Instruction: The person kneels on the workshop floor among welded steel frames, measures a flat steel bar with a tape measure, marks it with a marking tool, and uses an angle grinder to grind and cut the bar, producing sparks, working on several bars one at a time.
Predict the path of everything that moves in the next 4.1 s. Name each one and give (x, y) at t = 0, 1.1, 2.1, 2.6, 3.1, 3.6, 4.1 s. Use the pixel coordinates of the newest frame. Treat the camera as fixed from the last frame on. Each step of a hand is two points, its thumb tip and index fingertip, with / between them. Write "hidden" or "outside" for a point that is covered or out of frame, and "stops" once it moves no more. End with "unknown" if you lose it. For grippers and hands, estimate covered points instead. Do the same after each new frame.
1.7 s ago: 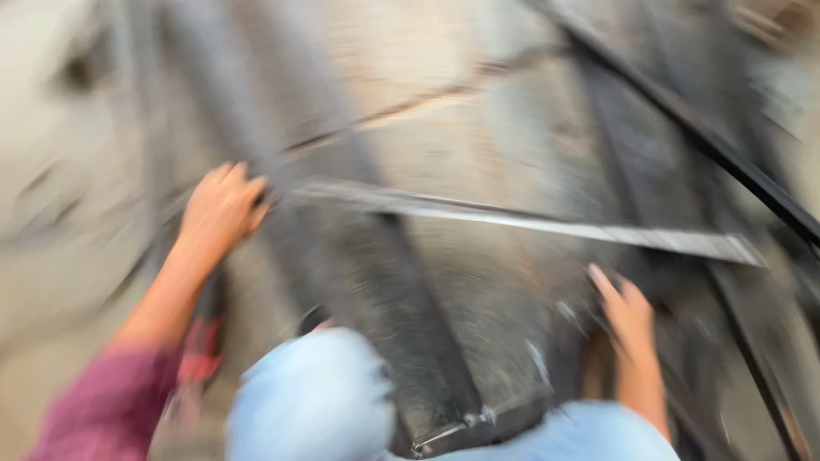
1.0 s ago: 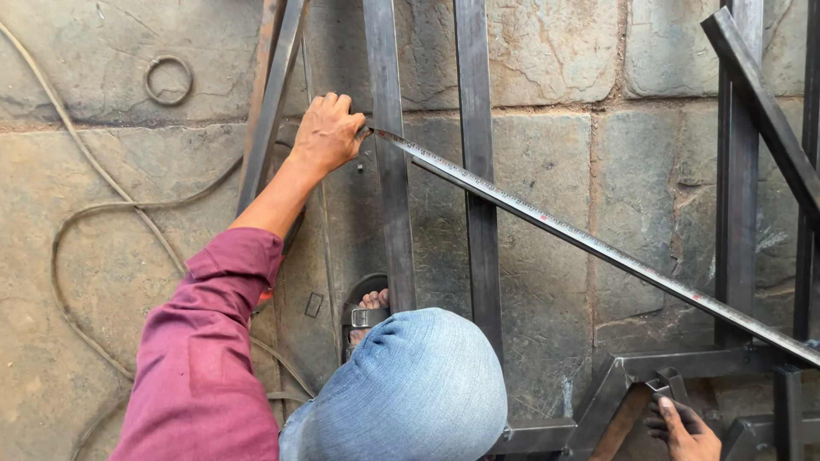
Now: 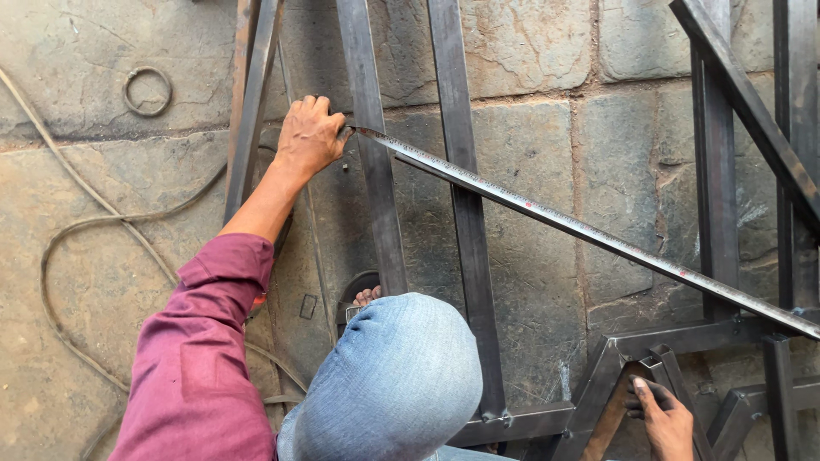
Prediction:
green and silver tape measure: (342, 128) (508, 189) hidden hidden (496, 317) (537, 246) (530, 173)
narrow steel bar with rust patch: hidden outside outside outside (666, 439) (592, 307) (569, 230)
left hand: (348, 132)/(337, 126) (492, 225)/(476, 200) (495, 273)/(517, 253) (478, 277)/(491, 258) (527, 341)/(537, 300) (555, 199)/(537, 209) (554, 135)/(528, 145)
right hand: (637, 380)/(632, 377) outside (631, 439)/(659, 423) (652, 399)/(693, 395) (608, 383)/(635, 364) (613, 420)/(654, 403) (623, 444)/(641, 444)

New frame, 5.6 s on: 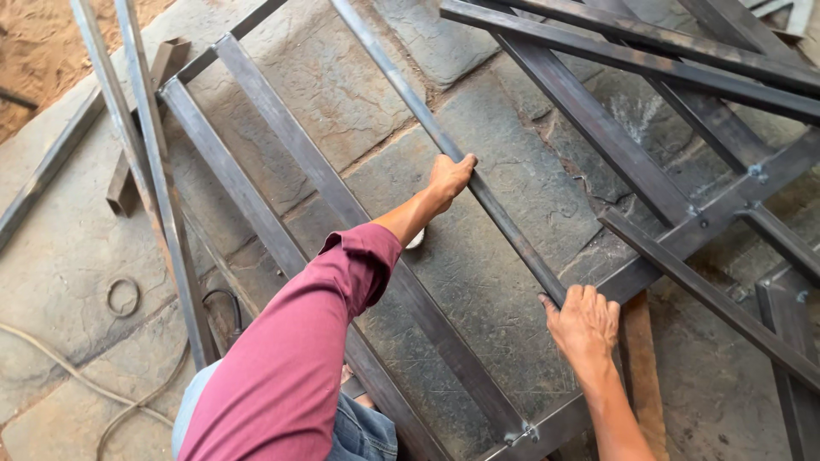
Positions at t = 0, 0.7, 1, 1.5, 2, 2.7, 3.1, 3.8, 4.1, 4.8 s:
narrow steel bar with rust patch: (438, 136) (433, 137) (434, 140) (438, 153) (448, 175) (450, 177) (459, 181) (459, 182) (456, 184) (461, 178)
small white chalk piece: hidden hidden hidden hidden (611, 338) (597, 330) (595, 330) (592, 329) (587, 331) (596, 329)
left hand: (476, 153)/(466, 172) (472, 152)/(456, 169) (471, 151)/(453, 171) (462, 160)/(454, 171) (451, 149)/(435, 155) (450, 148)/(434, 155) (449, 141)/(441, 147) (428, 143)/(425, 152) (425, 143)/(418, 151) (536, 292)/(523, 291)
right hand: (540, 298)/(572, 300) (531, 287)/(560, 290) (529, 287)/(559, 290) (529, 289)/(553, 286) (558, 345)/(603, 329) (559, 336)/(588, 324) (559, 333)/(588, 321) (559, 333)/(587, 321) (555, 333)/(583, 321) (565, 334)/(589, 321)

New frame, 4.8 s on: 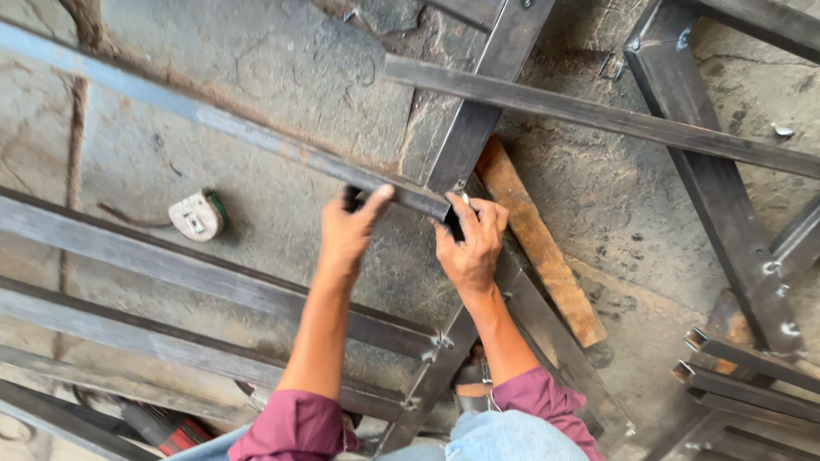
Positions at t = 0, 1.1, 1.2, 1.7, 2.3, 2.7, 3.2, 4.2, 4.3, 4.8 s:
narrow steel bar with rust patch: (179, 102) (190, 62) (191, 62) (276, 119) (317, 125) (228, 112) (207, 112) (249, 133) (246, 133) (235, 129)
small white chalk piece: (465, 197) (485, 169) (483, 169) (483, 185) (442, 248) hidden hidden hidden hidden hidden
left hand: (383, 189)/(378, 189) (411, 158)/(395, 151) (410, 160)/(393, 151) (404, 174)/(396, 169) (415, 171)/(398, 163) (401, 177)/(391, 174) (390, 186)/(382, 181) (379, 196)/(364, 179) stops
right hand: (436, 219)/(452, 194) (453, 191)/(469, 175) (451, 192)/(467, 176) (458, 213)/(473, 188) (441, 259)/(442, 246) (420, 192)/(417, 181) (415, 202)/(409, 190) (422, 205)/(412, 195) (418, 206)/(404, 197) (418, 204)/(406, 201)

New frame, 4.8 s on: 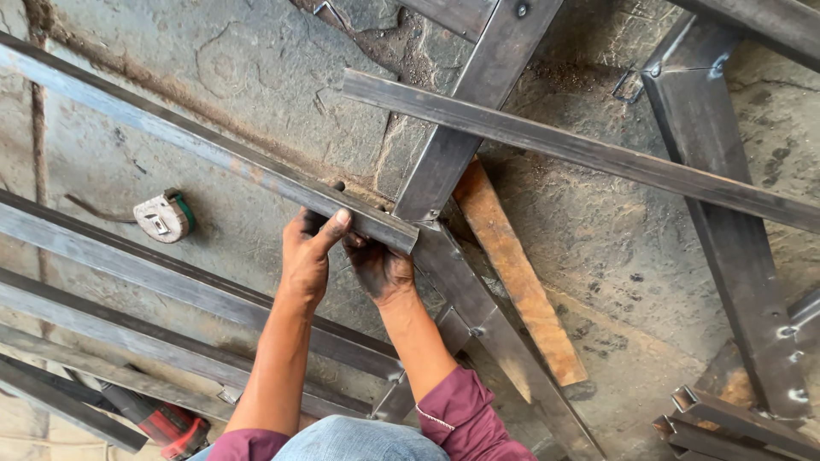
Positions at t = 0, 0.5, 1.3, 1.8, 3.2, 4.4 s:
narrow steel bar with rust patch: (179, 136) (183, 140) (196, 149) (225, 159) (232, 163) (306, 194)
right hand: (392, 223)/(380, 217) (394, 220)/(382, 208) (387, 233)/(378, 218) (395, 232)/(383, 222) (386, 238)/(377, 223) (402, 252)/(393, 240)

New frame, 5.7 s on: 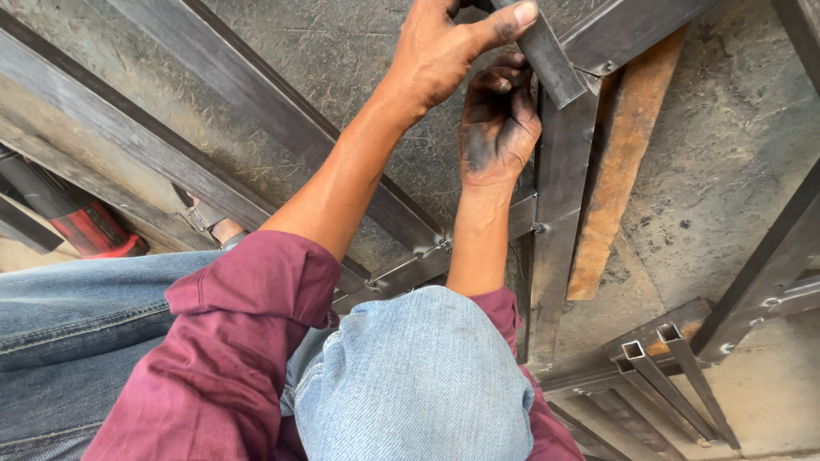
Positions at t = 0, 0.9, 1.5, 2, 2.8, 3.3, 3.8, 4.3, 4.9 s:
narrow steel bar with rust patch: (545, 51) (540, 56) (542, 59) (540, 66) (549, 61) outside outside (540, 7) (558, 46)
small white chalk piece: hidden hidden hidden hidden (534, 91) (647, 119) (539, 165) hidden hidden
left hand: (521, 21)/outside (514, 20)/(500, 2) (507, 21)/(497, 3) (498, 26)/(482, 27) (507, 27)/(494, 25) (523, 22)/outside (544, 28)/(506, 7) (551, 23)/outside (542, 19)/outside
right hand: (525, 81)/(528, 62) (524, 79)/(520, 53) (522, 81)/(521, 61) (520, 84)/(520, 67) (524, 115)/(527, 84) (679, 120)/(679, 105) (548, 176)/(547, 160) (541, 96)/(538, 74) (539, 86)/(547, 57)

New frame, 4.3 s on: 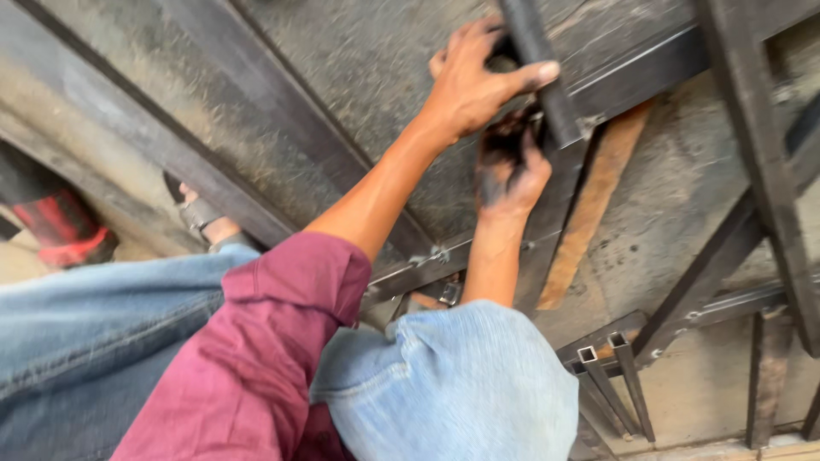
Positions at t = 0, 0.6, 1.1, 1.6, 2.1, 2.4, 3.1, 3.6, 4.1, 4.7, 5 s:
narrow steel bar with rust patch: (538, 61) (550, 96) (540, 109) (537, 110) (534, 110) (538, 109) (539, 110) (540, 109) (544, 107) outside (535, 24)
small white chalk piece: hidden hidden hidden hidden hidden hidden hidden hidden (532, 149) (600, 69) hidden
left hand: (549, 77)/(508, 35) (543, 73)/(515, 44) (507, 75)/(489, 73) (505, 74)/(487, 73) (504, 75)/(485, 73) (510, 75)/(491, 72) (510, 75)/(490, 74) (509, 77)/(488, 74) (520, 76)/(499, 67) (534, 75)/(504, 44) (562, 75)/(520, 38)
right hand: (529, 133)/(526, 113) (528, 124)/(537, 100) (526, 122)/(528, 106) (519, 117)/(521, 97) (513, 121)/(521, 102) (522, 116)/(520, 94) (518, 121)/(520, 103) (517, 134)/(523, 113) (520, 156)/(524, 141) (624, 68)/(621, 50) (586, 65)/(581, 44)

